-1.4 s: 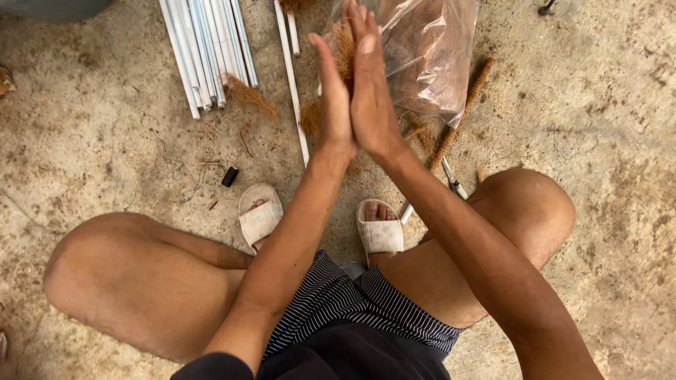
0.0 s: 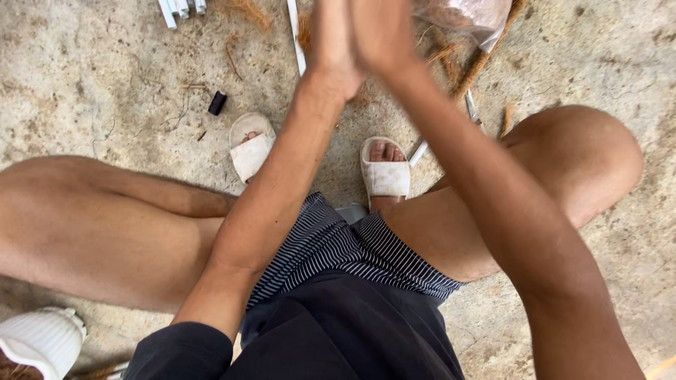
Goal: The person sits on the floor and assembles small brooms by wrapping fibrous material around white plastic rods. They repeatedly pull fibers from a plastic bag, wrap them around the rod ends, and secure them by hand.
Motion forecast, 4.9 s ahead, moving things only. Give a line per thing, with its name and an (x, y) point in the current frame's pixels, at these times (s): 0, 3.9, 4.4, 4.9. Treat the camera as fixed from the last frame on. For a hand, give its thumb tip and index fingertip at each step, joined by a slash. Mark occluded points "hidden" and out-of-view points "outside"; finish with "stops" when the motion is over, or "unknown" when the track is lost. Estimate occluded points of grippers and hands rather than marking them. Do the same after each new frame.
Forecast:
rolled tuft of brown coconut fiber: hidden hidden (314, 24) outside
right hand: (347, 9)/(356, 2) (319, 214)/(318, 214) (284, 229)/(283, 228) (283, 197)/(274, 171)

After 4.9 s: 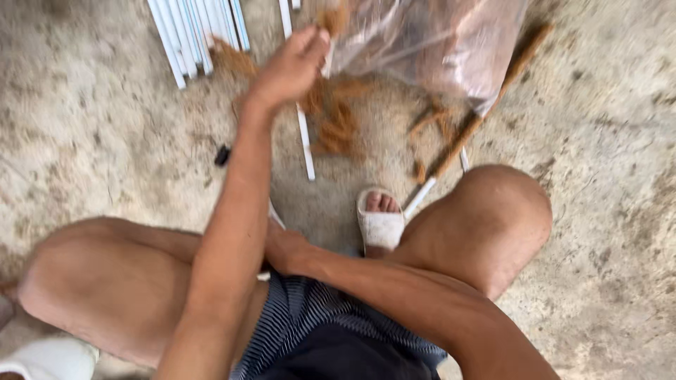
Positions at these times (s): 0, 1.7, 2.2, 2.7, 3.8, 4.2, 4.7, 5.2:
rolled tuft of brown coconut fiber: (334, 19) hidden hidden hidden hidden (402, 123) hidden hidden
left hand: (328, 29)/(334, 33) (292, 50)/(291, 70) (273, 45)/(278, 65) (282, 39)/(286, 65) unknown
right hand: (252, 241)/(247, 214) (437, 362)/(439, 365) (271, 262)/(286, 260) (267, 259)/(268, 249) (359, 290)/(363, 254) (363, 268)/(357, 256) (343, 279)/(336, 262) (437, 345)/(436, 331)

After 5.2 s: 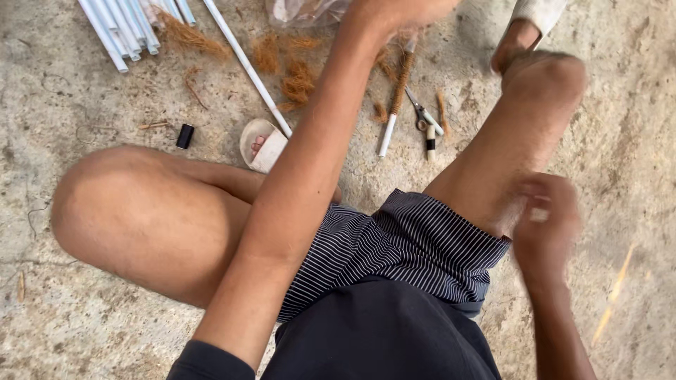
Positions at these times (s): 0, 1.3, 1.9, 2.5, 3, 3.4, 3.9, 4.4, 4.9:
rolled tuft of brown coconut fiber: hidden outside outside (347, 6) (359, 13) (357, 9) (329, 20) (343, 12) (356, 16)
left hand: outside/(457, 4) outside/(441, 6) outside/(458, 28) (339, 17)/(352, 4) (352, 25)/(372, 16) (338, 29)/(355, 28) (329, 35)/(352, 26) (354, 37)/(351, 34) (358, 35)/(366, 51)
right hand: (525, 189)/(517, 183) (477, 172)/(466, 176) outside (370, 13)/outside (384, 3)/outside (372, 4)/outside (361, 3)/outside outside (358, 6)/(355, 24)

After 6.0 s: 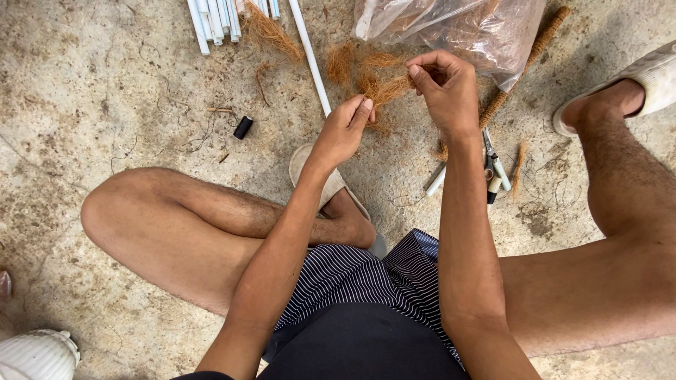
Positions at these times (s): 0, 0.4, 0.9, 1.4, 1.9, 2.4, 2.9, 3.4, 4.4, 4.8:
rolled tuft of brown coconut fiber: (387, 91) (349, 78) (375, 66) (377, 80) (379, 93) (381, 106) hidden hidden (363, 101) (412, 84)
left hand: (371, 102)/(370, 123) (337, 94)/(346, 106) (368, 99)/(378, 94) (327, 87)/(365, 60) (335, 88)/(367, 67) (372, 98)/(378, 79) (362, 94)/(368, 79) (328, 79)/(367, 61) (332, 78)/(349, 60) (390, 107)/(377, 75)
right hand: (410, 73)/(408, 68) (472, 55)/(470, 51) (378, 80)/(363, 72) (370, 64)/(363, 30) (371, 51)/(381, 16) (410, 36)/(400, 14) (363, 71)/(347, 73) (354, 49)/(354, 6) (390, 71)/(348, 74) (448, 49)/(381, 51)

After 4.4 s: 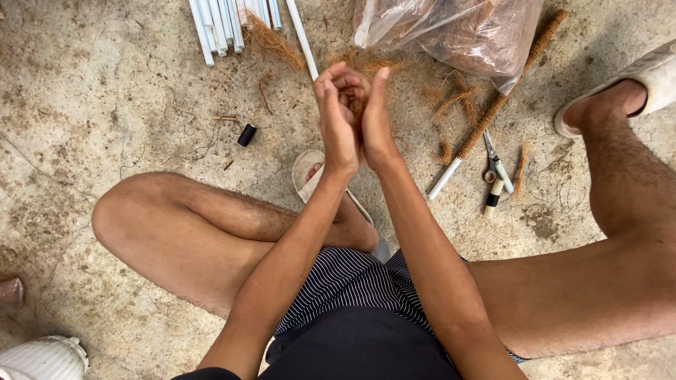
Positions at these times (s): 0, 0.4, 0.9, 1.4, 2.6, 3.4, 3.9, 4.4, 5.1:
rolled tuft of brown coconut fiber: (357, 107) (404, 90) (328, 88) (333, 87) (367, 116) (412, 176) stops
left hand: (327, 86)/(344, 68) (384, 112)/(372, 81) (333, 112)/(359, 82) (318, 103)/(355, 85) (362, 108)/(379, 110) (370, 151)/(366, 144) (344, 138)/(340, 129) (338, 121)/(334, 121) (350, 109)/(347, 104)
right hand: (383, 78)/(344, 81) (439, 56)/(375, 58) (361, 74)/(347, 35) (358, 83)/(358, 46) (408, 75)/(369, 89) (405, 153)/(413, 157) (352, 133)/(362, 119) (358, 115)/(358, 118) (358, 117)/(363, 117)

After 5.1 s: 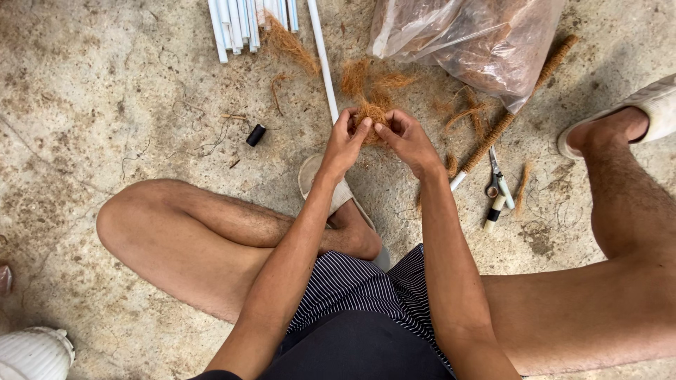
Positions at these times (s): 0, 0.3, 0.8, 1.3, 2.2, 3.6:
loose clump of brown coconut fiber: (370, 118) (378, 120) (376, 122) (317, 109) (393, 116) hidden
left hand: (368, 120)/(364, 115) (364, 118)/(364, 117) (361, 121)/(363, 111) (321, 113)/(312, 105) (364, 109)/(368, 102) (352, 105)/(404, 105)
right hand: (376, 128)/(380, 129) (388, 123)/(388, 125) (395, 126)/(391, 126) (364, 153)/(365, 135) (425, 112)/(386, 114) (384, 121)/(374, 92)

